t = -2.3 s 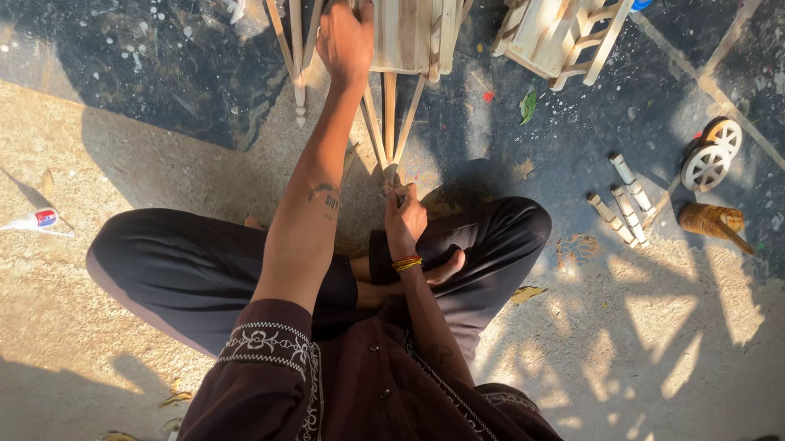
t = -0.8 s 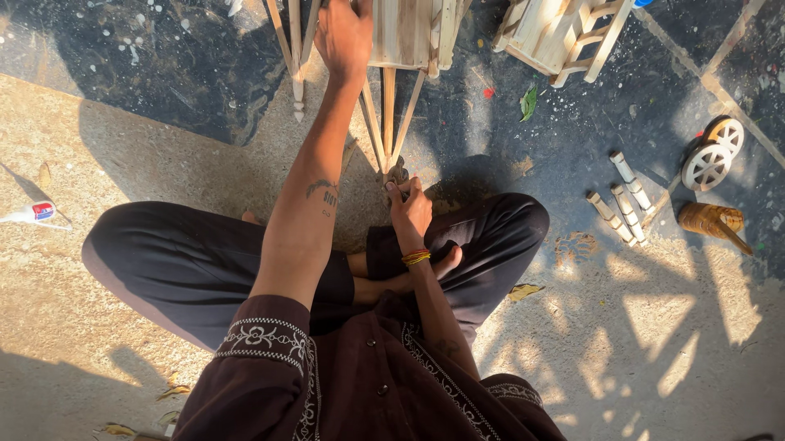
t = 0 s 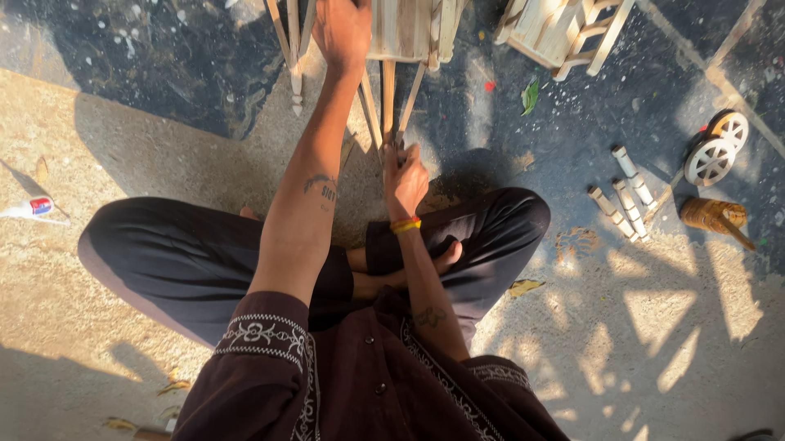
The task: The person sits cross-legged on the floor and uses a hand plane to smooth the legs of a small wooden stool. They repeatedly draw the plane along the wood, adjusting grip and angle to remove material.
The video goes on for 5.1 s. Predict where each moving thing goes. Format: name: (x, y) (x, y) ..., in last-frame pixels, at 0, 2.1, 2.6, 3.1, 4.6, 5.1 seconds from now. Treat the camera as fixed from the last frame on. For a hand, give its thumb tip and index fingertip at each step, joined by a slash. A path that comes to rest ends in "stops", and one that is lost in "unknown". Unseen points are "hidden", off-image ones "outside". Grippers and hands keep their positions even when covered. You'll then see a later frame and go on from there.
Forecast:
folded piece of sandpaper: (397, 149) (404, 190) (406, 168) (397, 175) (404, 163) (398, 152)
left hand: outside outside/(359, 5) outside/(363, 6) unknown
right hand: (388, 151)/(398, 164) (410, 198)/(415, 191) (399, 167)/(405, 160) (407, 184)/(395, 166) (392, 153)/(401, 160) (396, 154)/(397, 150)

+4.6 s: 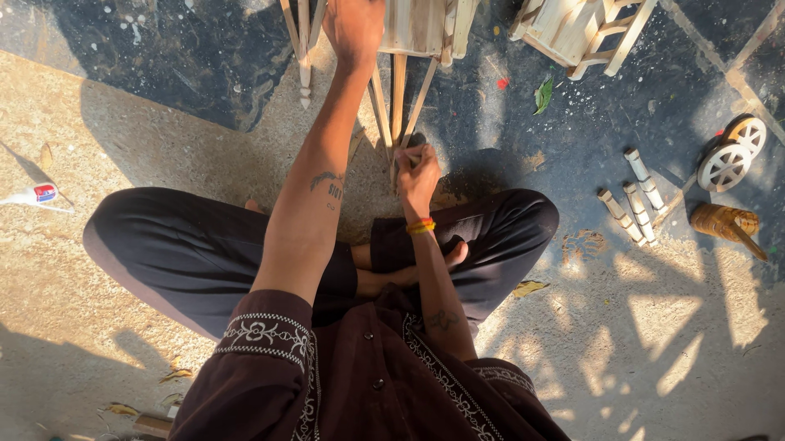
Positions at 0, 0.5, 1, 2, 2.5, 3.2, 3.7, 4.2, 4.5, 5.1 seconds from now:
small wooden cart model with three converging shafts: (408, 39) (407, 39) (408, 38) (413, 32) (420, 7) outside outside outside outside (403, 66)
folded piece of sandpaper: (411, 158) (406, 147) (402, 154) (403, 152) (696, 20) hidden hidden hidden (525, 103) (501, 145)
broad metal blade with wooden handle: hidden hidden hidden hidden hidden outside outside outside (612, 23) (410, 171)
left hand: outside outside outside outside outside outside (345, 3)/outside outside outside (407, 162)/(423, 134)
right hand: (400, 148)/(409, 156) (404, 149)/(405, 145) (403, 153)/(399, 154) (404, 152)/(413, 147) outside outside outside outside (521, 82)/(531, 92) (419, 187)/(422, 180)

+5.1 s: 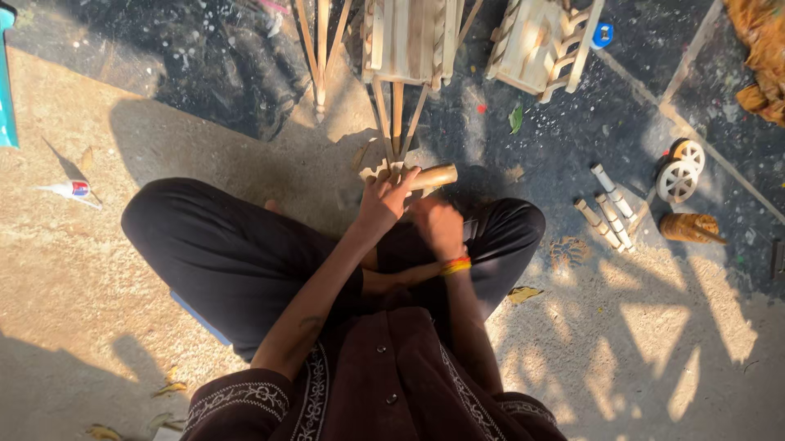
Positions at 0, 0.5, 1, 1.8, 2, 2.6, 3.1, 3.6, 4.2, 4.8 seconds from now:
small wooden cart model with three converging shafts: (405, 55) (405, 55) (398, 108) (392, 103) stops
folded piece of sandpaper: (484, 160) (470, 188) stops
broad metal blade with wooden handle: (407, 183) (422, 213) (440, 208) (404, 178) (402, 176) (400, 164) stops
left hand: (402, 190)/(415, 163) (430, 240)/(427, 236) (396, 195)/(385, 180) (392, 179)/(381, 156) (393, 181)/(386, 159) (393, 167)/(387, 139) stops
right hand: (413, 212)/(415, 207) (433, 235)/(440, 220) (427, 235)/(450, 214) (402, 216)/(403, 185) (398, 217)/(401, 183) (397, 202)/(401, 169) (396, 202)/(399, 172) (394, 201)/(396, 170) (394, 199)/(396, 169) (389, 197)/(395, 165)

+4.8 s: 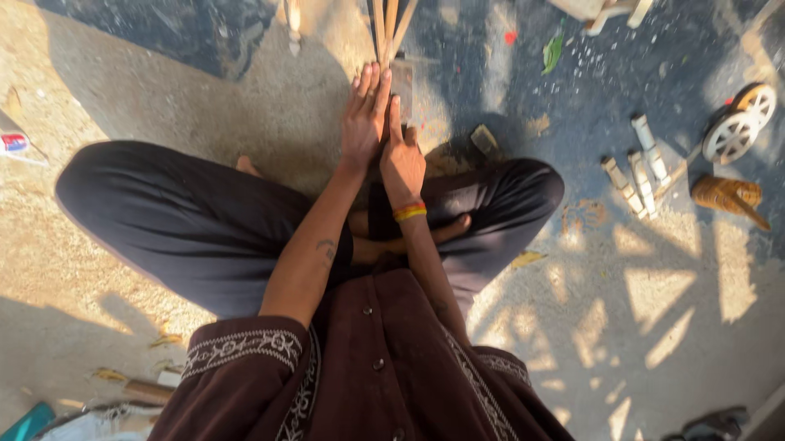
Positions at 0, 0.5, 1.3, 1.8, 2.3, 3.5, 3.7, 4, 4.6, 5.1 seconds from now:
broad metal blade with wooden handle: (400, 105) (405, 125) (394, 120) (392, 120) (392, 115) (419, 99) (404, 105) (404, 106) (400, 122) (400, 115)
right hand: (390, 136)/(399, 98) (399, 124)/(406, 105) (388, 112)/(393, 119) (389, 113)/(392, 121) (386, 110)/(387, 125) (410, 121)/(426, 89) (410, 132)/(415, 92) (404, 135)/(405, 94) (393, 140)/(419, 103) (393, 152)/(407, 120)

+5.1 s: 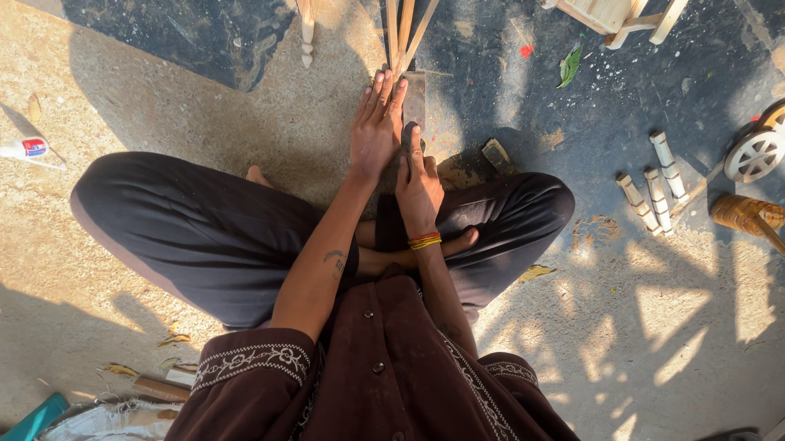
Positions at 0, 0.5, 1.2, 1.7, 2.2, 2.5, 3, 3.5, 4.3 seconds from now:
small wooden cart model with three converging shafts: (406, 31) (404, 37) (404, 41) (408, 6) (409, 3) (409, 8) (409, 9) (407, 27) (412, 18)
broad metal blade with wooden handle: (412, 123) (413, 120) (414, 115) (414, 113) (414, 111) (415, 112) (414, 107) (415, 114) (414, 122)
left hand: (397, 107)/(403, 79) (398, 105)/(401, 76) (400, 102)/(401, 72) (402, 107)/(398, 76) (402, 106)/(400, 74) (401, 101)/(401, 70) (406, 99)/(400, 66) (397, 100)/(387, 82) (407, 71)/(409, 81)
right hand: (404, 159)/(418, 129) (405, 156)/(414, 126) (404, 152)/(413, 123) (402, 152)/(414, 120) (403, 149)/(414, 120) (404, 147)/(415, 115) (401, 141)/(412, 108) (409, 158)/(433, 117) (402, 166)/(419, 128)

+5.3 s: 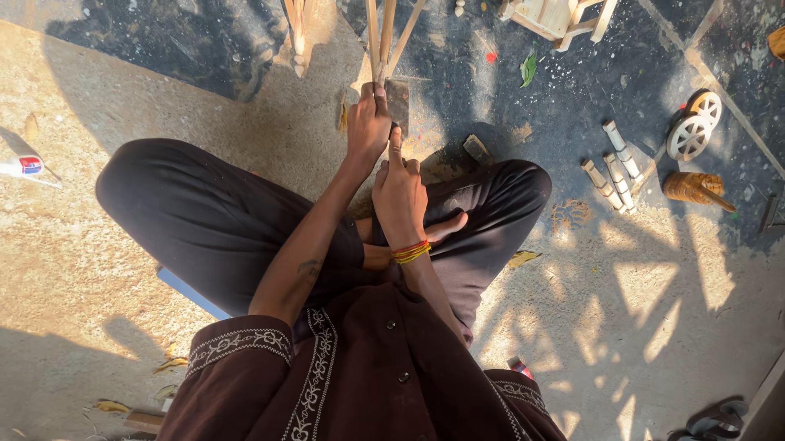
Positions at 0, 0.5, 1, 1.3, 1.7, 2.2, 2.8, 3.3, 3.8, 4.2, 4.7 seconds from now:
small wooden cart model with three converging shafts: (388, 32) (387, 35) (388, 43) (393, 31) (391, 44) (389, 50) (384, 51) (388, 46) (388, 55) stops
left hand: (381, 87)/(381, 93) (379, 85)/(381, 92) (383, 86)/(386, 96) (386, 90)/(385, 96) (389, 87)/(388, 100) (404, 101)/(388, 110) (398, 95)/(384, 112) (398, 95)/(384, 116) (395, 98)/(398, 101) stops

